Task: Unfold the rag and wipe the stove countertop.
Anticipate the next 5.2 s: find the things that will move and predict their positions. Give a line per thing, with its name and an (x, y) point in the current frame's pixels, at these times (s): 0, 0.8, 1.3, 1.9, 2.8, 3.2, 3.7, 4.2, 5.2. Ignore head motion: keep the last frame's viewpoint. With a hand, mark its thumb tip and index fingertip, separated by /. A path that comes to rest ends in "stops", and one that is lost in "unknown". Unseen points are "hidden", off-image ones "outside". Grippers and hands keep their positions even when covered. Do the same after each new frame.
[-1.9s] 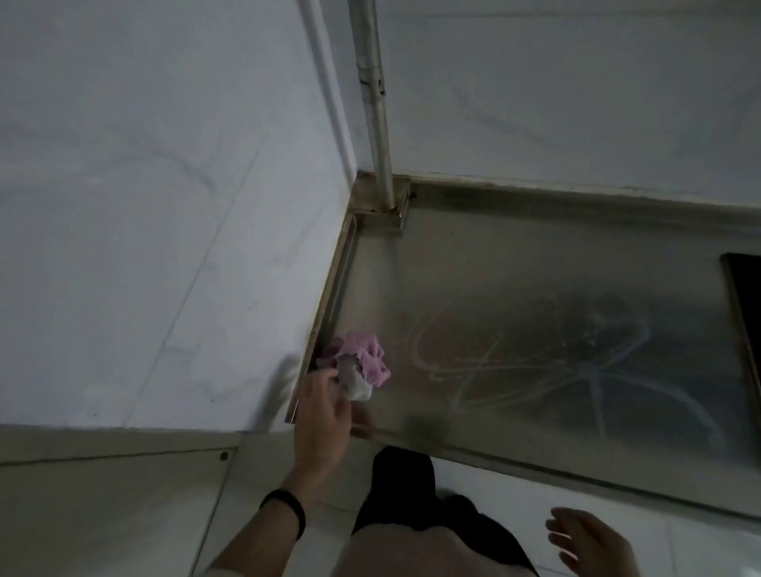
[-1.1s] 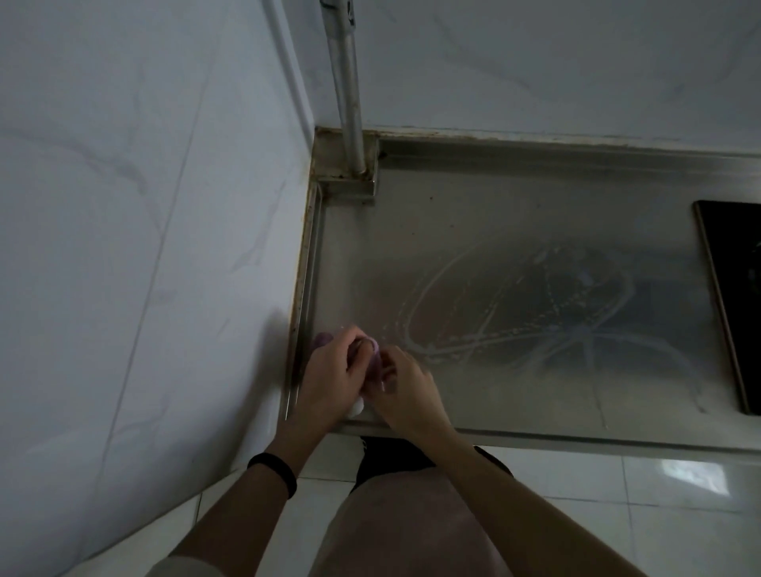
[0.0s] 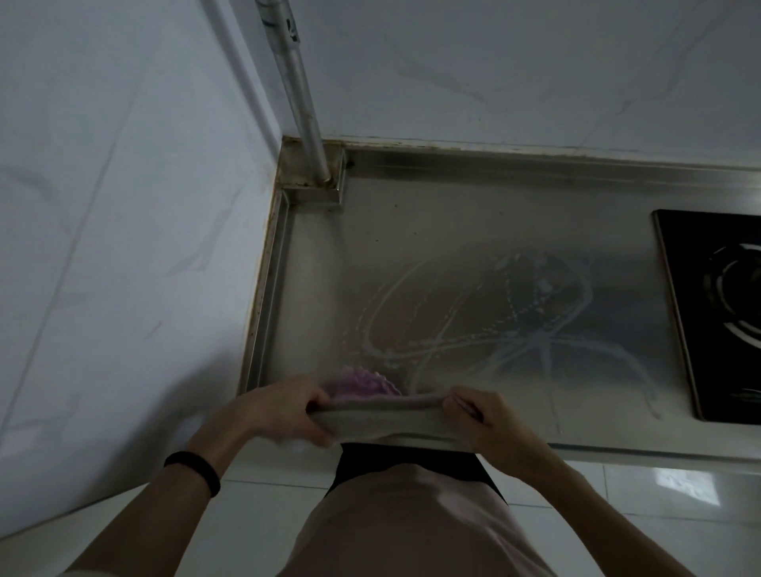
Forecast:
pink and grey rag: (380, 410) (405, 375) (404, 368) (405, 386) (412, 343) (397, 337) (355, 327) (346, 293) (362, 390)
left hand: (335, 443)/(333, 431) (342, 323)/(342, 327) (347, 408)/(329, 388) (325, 438)/(325, 430) (379, 377)/(384, 331) (353, 369)/(350, 318) (313, 363)/(296, 316) (319, 348)/(304, 311) (339, 294)/(331, 266)
right hand: (442, 401)/(462, 425) (462, 323)/(463, 330) (469, 403)/(476, 408) (484, 462)/(488, 465) (469, 362)/(490, 373) (448, 328)/(447, 331) (348, 340)/(345, 323) (325, 309)/(311, 283) (339, 406)/(332, 369)

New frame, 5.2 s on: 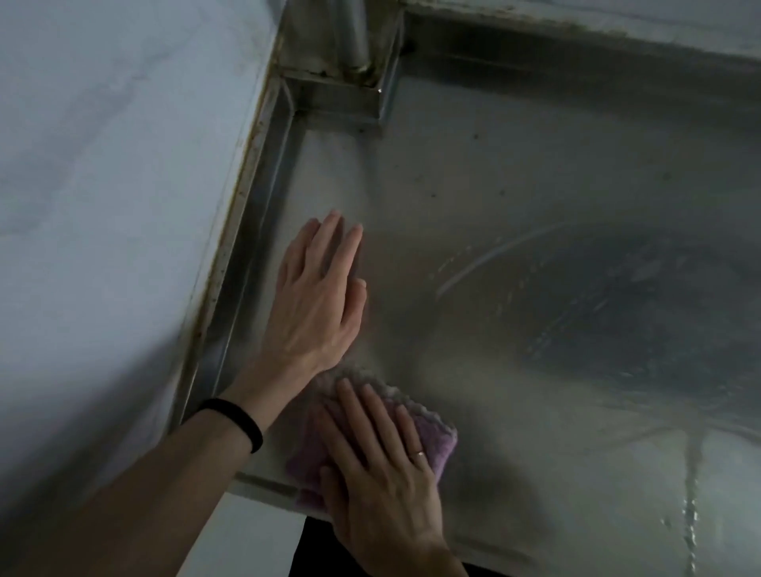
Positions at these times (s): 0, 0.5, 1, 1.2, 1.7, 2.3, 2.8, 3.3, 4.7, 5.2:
pink and grey rag: (371, 443) (471, 241) (483, 194) (451, 396) (543, 200) (490, 395) (507, 350) (523, 282) (612, 404) (643, 161)
left hand: (358, 280)/(350, 229) (373, 263)/(367, 211) (371, 265)/(366, 212) (372, 265)/(368, 210) (371, 266)/(366, 210) (370, 266)/(367, 210) (372, 265)/(367, 209) (369, 267)/(365, 212) (494, 277)/(506, 220) (494, 279)/(501, 219)
right hand: (331, 460)/(328, 401) (431, 250)/(429, 204) (446, 199)/(455, 155) (411, 406)/(423, 353) (503, 206)/(519, 160) (450, 400)/(467, 349) (462, 355)/(481, 302) (482, 288)/(506, 241) (564, 406)/(579, 353) (607, 163)/(616, 118)

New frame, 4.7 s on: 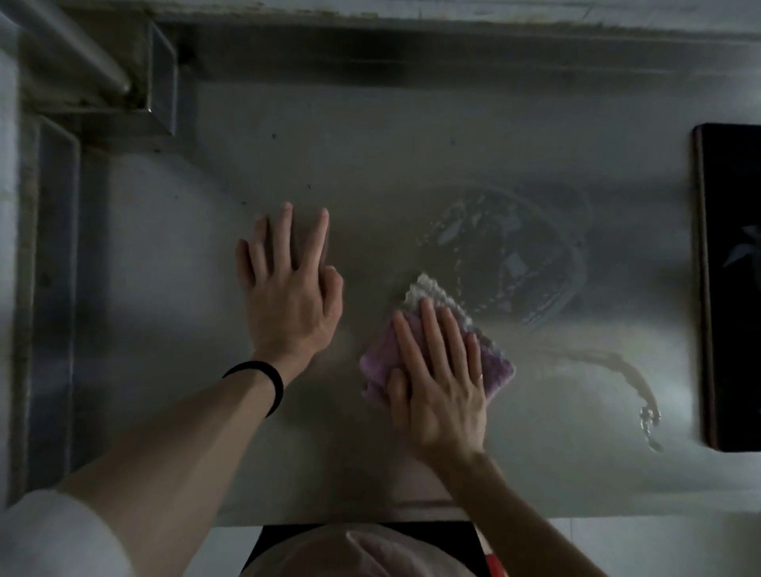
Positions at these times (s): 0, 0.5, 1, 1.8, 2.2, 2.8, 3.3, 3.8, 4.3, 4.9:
pink and grey rag: (435, 355) (427, 131) (429, 378) (357, 147) (426, 126) (484, 166) (584, 201) (501, 258) (646, 291) (396, 359)
right hand: (399, 367)/(405, 317) (394, 139)/(397, 93) (394, 399)/(388, 343) (316, 161)/(300, 115) (394, 140)/(384, 96) (448, 167)/(467, 125) (552, 205)/(566, 163) (465, 261)/(488, 217) (613, 288)/(631, 247) (359, 366)/(375, 317)

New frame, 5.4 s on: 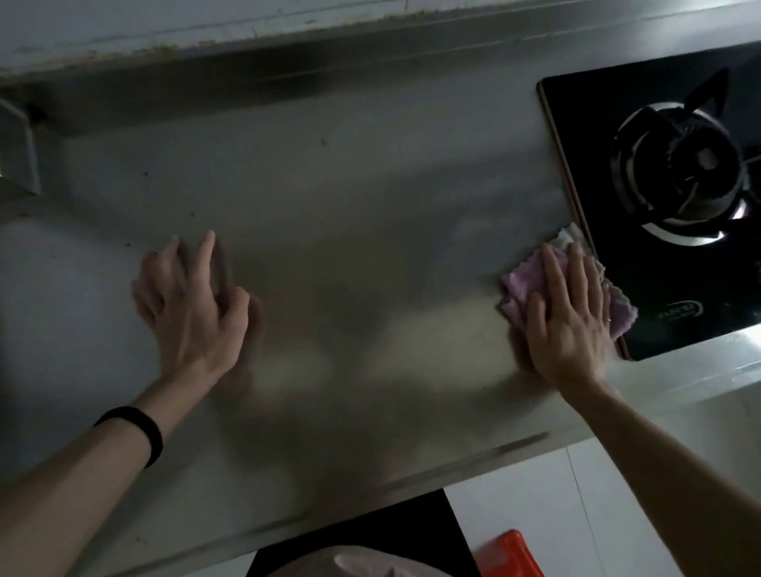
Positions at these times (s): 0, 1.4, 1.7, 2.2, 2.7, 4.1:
pink and grey rag: (566, 294) (550, 410) (555, 338) (510, 112) (535, 322) (537, 206)
left hand: (234, 289)/(204, 237) (416, 301)/(418, 250) (418, 306)/(418, 251) (417, 305)/(420, 247) (415, 308)/(415, 251) (482, 207)/(475, 162)
right hand: (537, 295)/(555, 253) (527, 413)/(551, 373) (525, 340)/(539, 297) (484, 124)/(483, 81) (518, 356)/(486, 317) (514, 215)/(515, 176)

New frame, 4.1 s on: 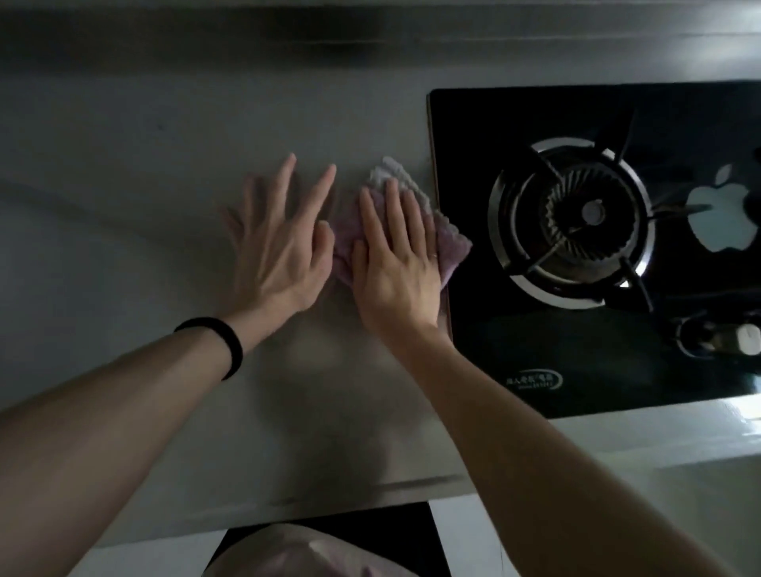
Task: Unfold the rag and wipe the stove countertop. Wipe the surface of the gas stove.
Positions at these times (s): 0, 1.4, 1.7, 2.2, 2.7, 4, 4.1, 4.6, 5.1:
pink and grey rag: (396, 234) (487, 392) (442, 223) (453, 95) (430, 137) (297, 429) (356, 436) (614, 466) (605, 374)
left hand: (322, 226)/(328, 174) (329, 238)/(332, 184) (331, 240)/(332, 183) (334, 237)/(333, 183) (338, 238)/(334, 184) (331, 237)/(331, 182) (332, 238)/(331, 182) (333, 238)/(333, 182) (417, 250)/(416, 198)
right hand: (366, 240)/(377, 196) (464, 395)/(488, 360) (406, 221)/(442, 189) (420, 76)/(467, 42) (399, 133)/(429, 88) (265, 445)/(280, 389) (322, 450)/(336, 396) (608, 491)/(597, 441) (575, 413)/(577, 360)

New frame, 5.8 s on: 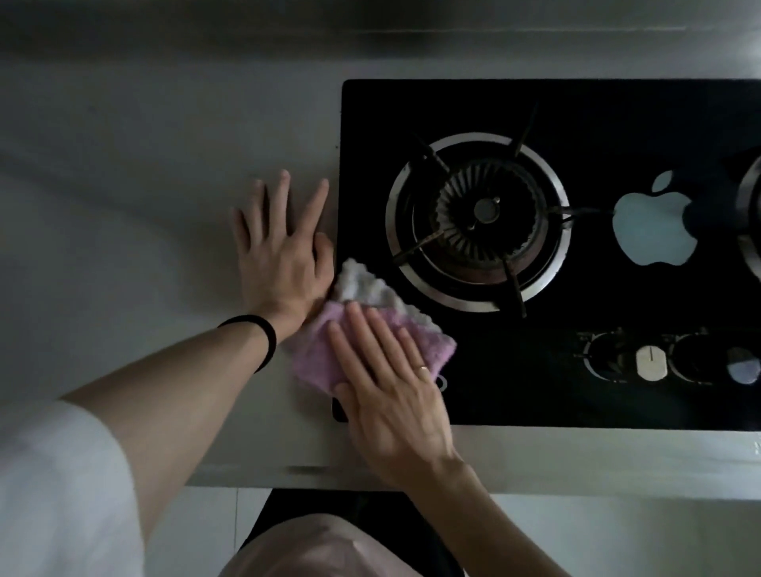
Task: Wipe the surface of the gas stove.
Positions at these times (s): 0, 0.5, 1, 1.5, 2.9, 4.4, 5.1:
pink and grey rag: (370, 338) (466, 373) (380, 276) (427, 112) (532, 383) (583, 341) (599, 272)
left hand: (314, 236)/(316, 184) (318, 240)/(318, 186) (327, 236)/(316, 187) (318, 236)/(317, 185) (314, 240)/(316, 185) (465, 288)/(473, 233) (473, 289)/(478, 229)
right hand: (347, 379)/(344, 323) (429, 407)/(433, 352) (344, 302)/(351, 253) (397, 74)/(450, 82) (496, 402)/(543, 353) (515, 319)/(601, 297) (566, 289)/(628, 216)

